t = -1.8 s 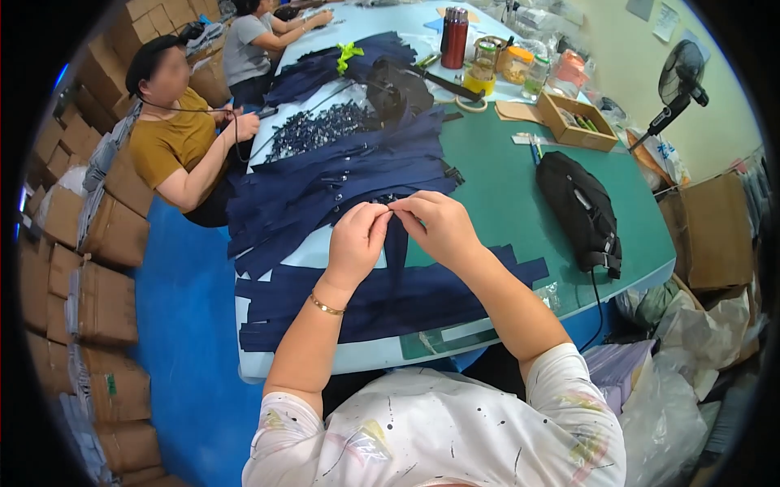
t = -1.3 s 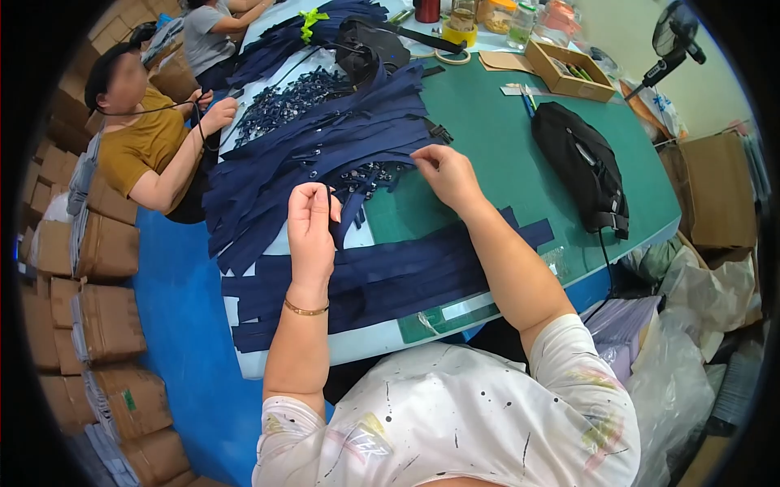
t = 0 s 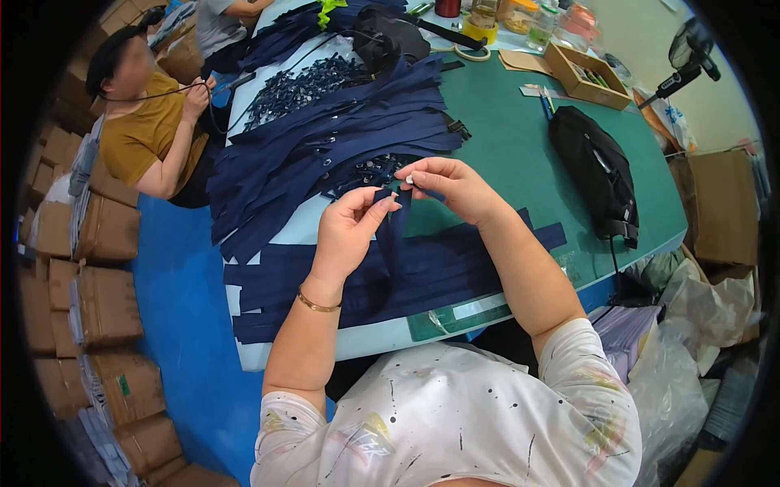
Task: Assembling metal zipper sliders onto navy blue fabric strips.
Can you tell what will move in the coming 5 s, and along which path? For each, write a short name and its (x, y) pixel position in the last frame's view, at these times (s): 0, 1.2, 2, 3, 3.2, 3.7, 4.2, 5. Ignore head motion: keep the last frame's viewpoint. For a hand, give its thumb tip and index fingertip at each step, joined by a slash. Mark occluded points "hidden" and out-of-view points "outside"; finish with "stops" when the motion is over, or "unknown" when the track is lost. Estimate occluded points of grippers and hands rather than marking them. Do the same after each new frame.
navy blue zipper strip: (392, 253) (393, 264) (372, 241) (403, 259) (409, 262) (414, 268) (412, 263) (413, 252)
metal zipper slider: (408, 180) (402, 205) (357, 179) (377, 188) (381, 193) (385, 202) (385, 193) (395, 187)
left hand: (386, 201)/(389, 195) (396, 214)/(399, 212) (360, 186)/(357, 168) (371, 198)/(375, 177) (375, 202)/(379, 182) (381, 213)/(387, 193) (378, 204)/(384, 185) (385, 203)/(390, 197)
right hand: (415, 177)/(398, 175) (406, 198)/(399, 199) (393, 186)/(390, 189) (390, 196)/(393, 200) (392, 204)/(396, 210) (398, 210)/(405, 215) (394, 200)/(398, 200) (405, 199)/(395, 181)

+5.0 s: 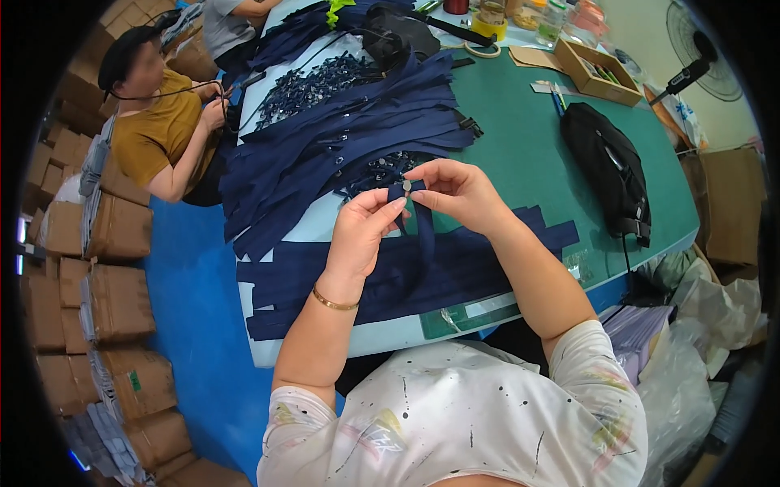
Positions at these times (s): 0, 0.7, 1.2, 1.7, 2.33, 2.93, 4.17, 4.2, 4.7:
left hand: (397, 201)/(403, 194) (402, 202)/(406, 195) (405, 206)/(409, 204) (403, 205)/(407, 206) (402, 208)/(409, 211) (406, 210)/(410, 211) (405, 208)/(415, 209) (405, 208)/(415, 209) (408, 207)/(405, 223)

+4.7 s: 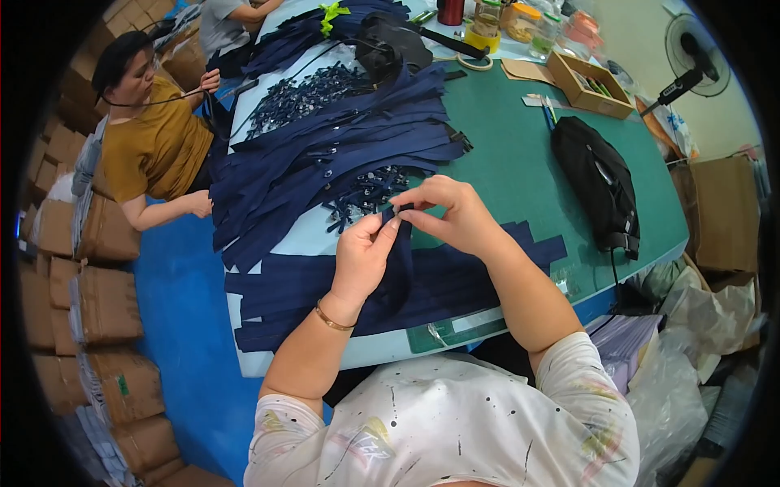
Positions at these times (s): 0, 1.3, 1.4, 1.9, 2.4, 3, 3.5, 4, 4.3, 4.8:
navy blue zipper strip: (402, 270) (403, 274) (402, 274) (405, 272) (404, 268) (401, 276) (412, 275) (412, 277) stops
metal zipper slider: (396, 208) (397, 211) (395, 211) (399, 208) (408, 186) (402, 207) (403, 208) (400, 210) (400, 209) hidden
left hand: (395, 223)/(392, 238) (400, 223)/(410, 226) (398, 223)/(409, 223) (393, 222)/(398, 216) (388, 221)/(396, 211) (392, 220)/(396, 219) (402, 225)/(409, 231) stops
right hand: (405, 217)/(395, 199) (403, 219)/(406, 209) (404, 220)/(405, 208) (402, 218)/(402, 204) (410, 193)/(407, 189) (407, 215)/(400, 204) (407, 217)/(402, 205) (406, 220)/(397, 208) (405, 218)/(400, 209) (402, 223)/(402, 214)

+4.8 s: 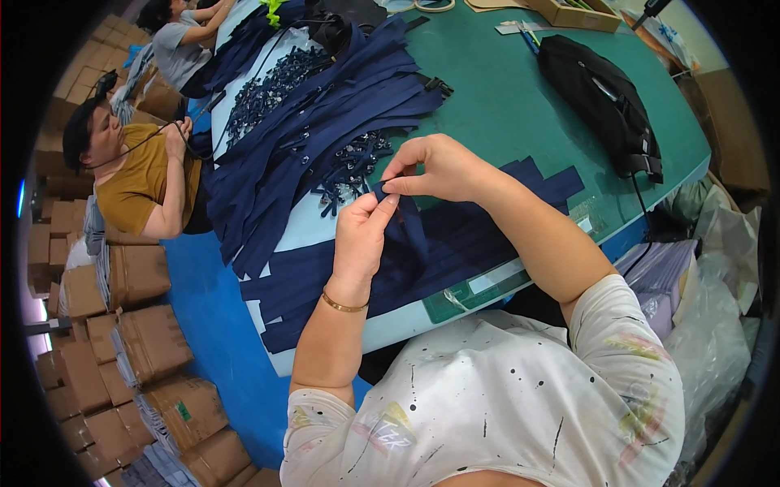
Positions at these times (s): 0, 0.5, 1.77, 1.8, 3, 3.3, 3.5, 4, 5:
navy blue zipper strip: (418, 250) (403, 246) (391, 194) (389, 194) (367, 192) (361, 200) (340, 201) (356, 235) (314, 142)
left hand: (390, 197)/(401, 199) (384, 192)/(396, 190) (398, 196)/(404, 196) (395, 195)/(400, 194) (371, 200)/(377, 202) (362, 224)/(365, 222) (310, 259)/(308, 256) (369, 251)/(353, 207) (256, 189)/(240, 170)
right hand: (392, 189)/(391, 179) (387, 188)/(388, 176) (421, 87)/(409, 107) (422, 85)/(407, 110) (393, 118)/(398, 123) (407, 104)/(414, 113) (428, 81)/(436, 92) (362, 212)/(360, 198) (421, 63)/(425, 63)

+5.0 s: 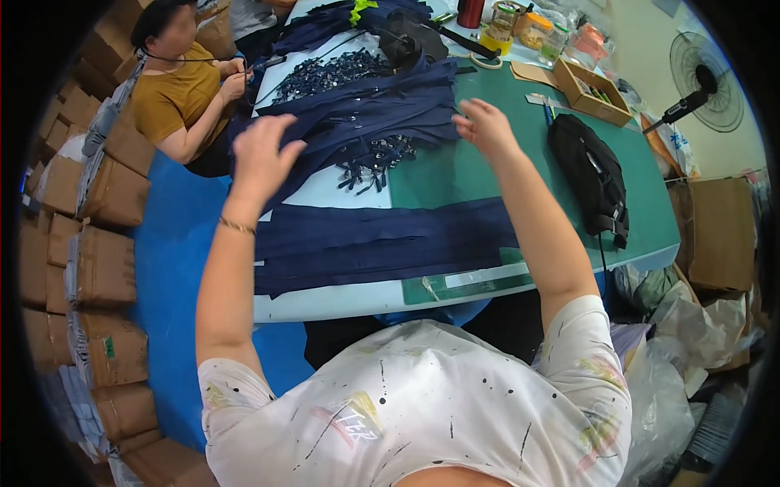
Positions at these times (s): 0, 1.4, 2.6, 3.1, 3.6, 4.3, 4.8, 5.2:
navy blue zipper strip: (384, 214) (404, 216) (409, 247) (402, 250) (365, 238) (379, 242) (382, 233) (380, 232)
metal zipper slider: hidden hidden hidden hidden hidden (394, 170) (389, 166) (399, 154)
left hand: (296, 141)/(291, 120) (379, 239)/(378, 216) (420, 221)/(414, 220) (399, 213)/(407, 208) (347, 167)/(357, 169) (373, 178)/(380, 174) stops
right hand: (461, 101)/(462, 103) (475, 224)/(462, 213) (433, 218)/(433, 196) (416, 213)/(421, 204) (404, 171)/(398, 158) (397, 172)/(400, 163) (399, 160)/(390, 158) (407, 154)/(404, 148)

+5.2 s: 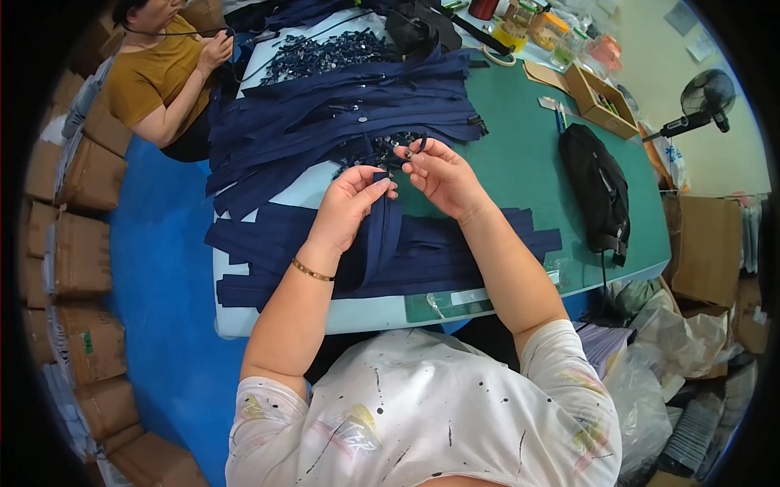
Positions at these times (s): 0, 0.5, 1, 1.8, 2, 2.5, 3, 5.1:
navy blue zipper strip: (381, 239) (384, 243) (384, 245) (361, 238) (360, 248) (377, 244) (378, 253) (384, 250)
metal zipper slider: (409, 153) (395, 177) (395, 181) (349, 156) (365, 168) (377, 172) (385, 185) (391, 178)
left hand: (385, 181)/(386, 174) (385, 184)/(390, 182) (387, 190)/(389, 182) (352, 162)/(350, 145) (366, 176)/(367, 159) (367, 178)/(377, 162) (376, 192)/(385, 177) (380, 191)/(383, 193)
right hand: (419, 154)/(416, 147) (404, 178)/(402, 169) (409, 188)/(398, 176) (396, 168)/(395, 163) (362, 212)/(354, 201) (392, 178)/(389, 168) (395, 196)/(406, 183) (397, 190)/(387, 170)

